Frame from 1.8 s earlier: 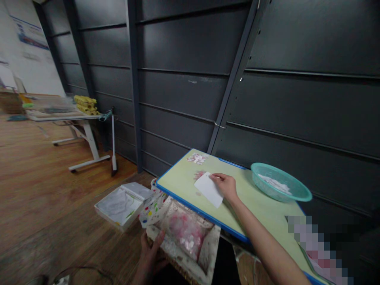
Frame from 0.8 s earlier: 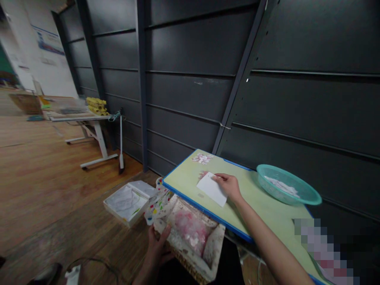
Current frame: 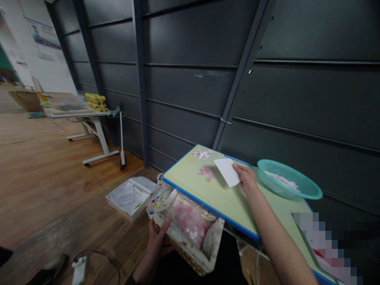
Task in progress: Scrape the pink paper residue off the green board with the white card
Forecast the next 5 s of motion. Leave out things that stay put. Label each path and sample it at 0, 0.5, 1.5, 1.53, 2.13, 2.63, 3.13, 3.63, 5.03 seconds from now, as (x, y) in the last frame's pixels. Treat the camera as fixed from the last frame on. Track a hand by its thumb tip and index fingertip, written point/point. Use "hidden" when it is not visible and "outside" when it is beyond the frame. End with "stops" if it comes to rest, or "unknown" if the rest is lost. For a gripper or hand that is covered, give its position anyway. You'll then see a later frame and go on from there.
white card: (227, 172) (223, 180) (216, 184) (215, 184) (209, 182) (206, 185) (203, 189) (210, 179) (221, 182)
right hand: (231, 164)/(232, 166) (224, 170)/(224, 170) (217, 172)/(217, 172) (217, 172)/(217, 172) (210, 172)/(210, 172) (207, 174)/(207, 173) (203, 178)/(203, 177) (215, 169)/(214, 168) (222, 170)/(222, 171)

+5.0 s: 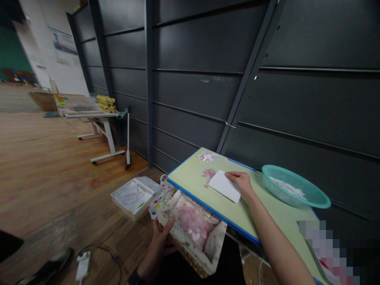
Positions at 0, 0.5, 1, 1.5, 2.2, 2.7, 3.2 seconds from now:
white card: (224, 186) (215, 187) (229, 188) (224, 189) (211, 186) (211, 189) (219, 185)
right hand: (225, 174)/(225, 175) (216, 174)/(216, 176) (230, 176)/(228, 177) (223, 179)/(222, 179) (213, 176)/(213, 176) (213, 178)/(212, 178) (220, 173)/(221, 175)

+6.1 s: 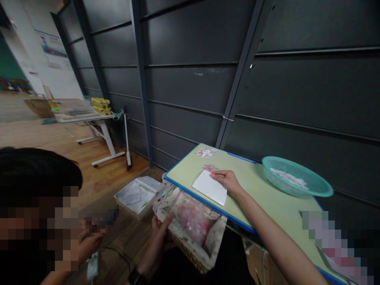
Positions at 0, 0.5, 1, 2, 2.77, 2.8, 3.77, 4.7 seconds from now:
white card: (210, 188) (240, 172) (232, 179) (233, 180) (216, 184) (216, 184) (218, 179) (218, 179)
right hand: (208, 177)/(209, 177) (243, 161)/(243, 163) (233, 166)/(233, 168) (232, 170)/(232, 172) (215, 174)/(217, 176) (215, 174)/(217, 176) (220, 169)/(219, 170) (220, 168)/(219, 170)

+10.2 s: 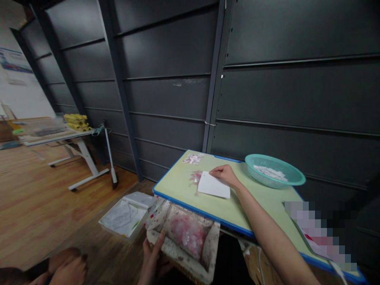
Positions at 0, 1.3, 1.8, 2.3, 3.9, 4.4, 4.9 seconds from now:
white card: (213, 185) (205, 188) (204, 186) (205, 185) (201, 190) (200, 197) (203, 184)
right hand: (209, 173)/(209, 175) (201, 177)/(207, 179) (203, 174)/(207, 176) (203, 174)/(207, 177) (198, 179)/(204, 181) (197, 181)/(202, 183) (202, 170)/(204, 173)

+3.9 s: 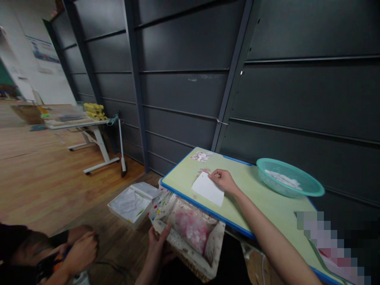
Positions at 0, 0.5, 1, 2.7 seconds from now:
white card: (208, 188) (207, 195) (210, 182) (221, 180)
right hand: (206, 177)/(211, 180) (205, 178)/(210, 181) (211, 169)/(212, 172) (219, 168)/(224, 171)

